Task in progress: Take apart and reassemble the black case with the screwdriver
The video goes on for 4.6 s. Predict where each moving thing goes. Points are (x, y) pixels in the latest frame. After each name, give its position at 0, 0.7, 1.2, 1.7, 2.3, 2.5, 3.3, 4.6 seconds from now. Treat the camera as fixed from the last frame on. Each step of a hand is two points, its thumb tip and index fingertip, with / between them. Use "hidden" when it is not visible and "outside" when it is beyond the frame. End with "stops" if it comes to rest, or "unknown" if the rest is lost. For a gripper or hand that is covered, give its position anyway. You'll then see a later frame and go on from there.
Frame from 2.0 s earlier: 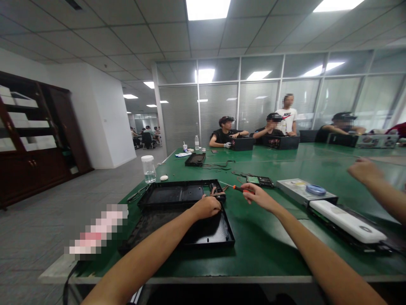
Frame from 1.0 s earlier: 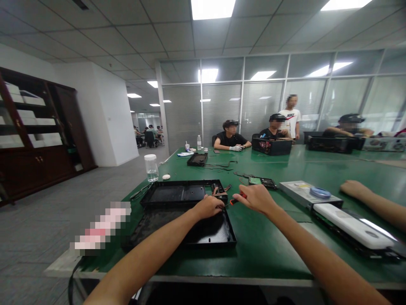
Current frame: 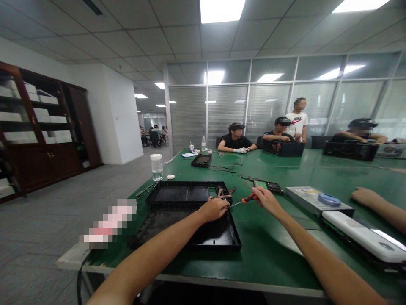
orange-handled screwdriver: (244, 201) (254, 198) (255, 276) (252, 231) (250, 200) (240, 209) (242, 204) (243, 206)
black case half with small gold board: (187, 229) (187, 229) (196, 233) (209, 190) stops
black case half with ribbon cables: (188, 194) (188, 194) (190, 193) (195, 215) (191, 227) (190, 225) (187, 230) (187, 230)
left hand: (226, 211)/(230, 209) (227, 205)/(229, 201) (199, 206)/(201, 202) (203, 242)/(207, 238) (207, 211)/(207, 201) (206, 207)/(206, 202) (212, 210)/(210, 210) (224, 209)/(225, 209)
right hand: (253, 189)/(254, 196) (245, 204)/(245, 210) (257, 268)/(255, 270) unknown

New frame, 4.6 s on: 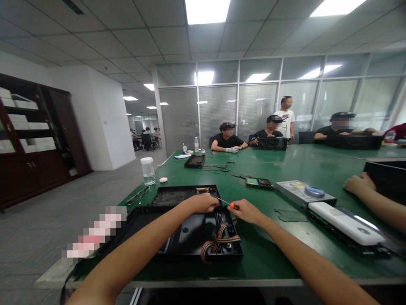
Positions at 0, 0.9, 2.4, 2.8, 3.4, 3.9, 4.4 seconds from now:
orange-handled screwdriver: (232, 205) (233, 202) (231, 203) (216, 202) (232, 201) (248, 180) (237, 263)
black case half with small gold board: (185, 195) (185, 195) (185, 195) (185, 195) (185, 195) (185, 195) (177, 199)
left hand: (213, 210)/(215, 210) (218, 213)/(220, 214) (217, 217)/(220, 216) (215, 218)/(217, 217) (214, 217)/(218, 216) (205, 219)/(204, 218) (202, 201)/(203, 199)
right hand: (229, 209)/(234, 215) (231, 204)/(236, 210) (236, 196)/(239, 197) (211, 191)/(220, 188) (240, 187)/(242, 194) (246, 188)/(247, 188) (231, 255)/(228, 245)

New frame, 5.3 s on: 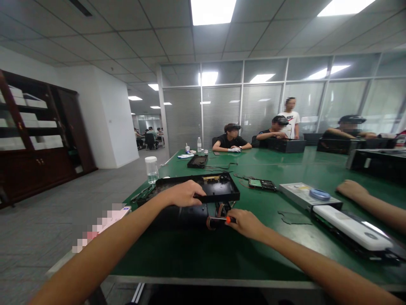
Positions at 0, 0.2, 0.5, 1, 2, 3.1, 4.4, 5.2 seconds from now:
orange-handled screwdriver: (227, 220) (234, 215) (243, 210) (240, 200) (236, 205) (243, 186) (239, 203) (226, 201)
black case half with small gold board: (188, 188) (185, 208) (184, 229) (182, 235) stops
black case half with ribbon cables: (182, 217) (180, 196) stops
left hand: (201, 206)/(204, 204) (199, 232)/(201, 230) (196, 260)/(196, 260) (215, 231)/(218, 226) (227, 219)/(227, 220) (224, 219)/(225, 222) (225, 219)/(229, 215) (223, 219)/(226, 215)

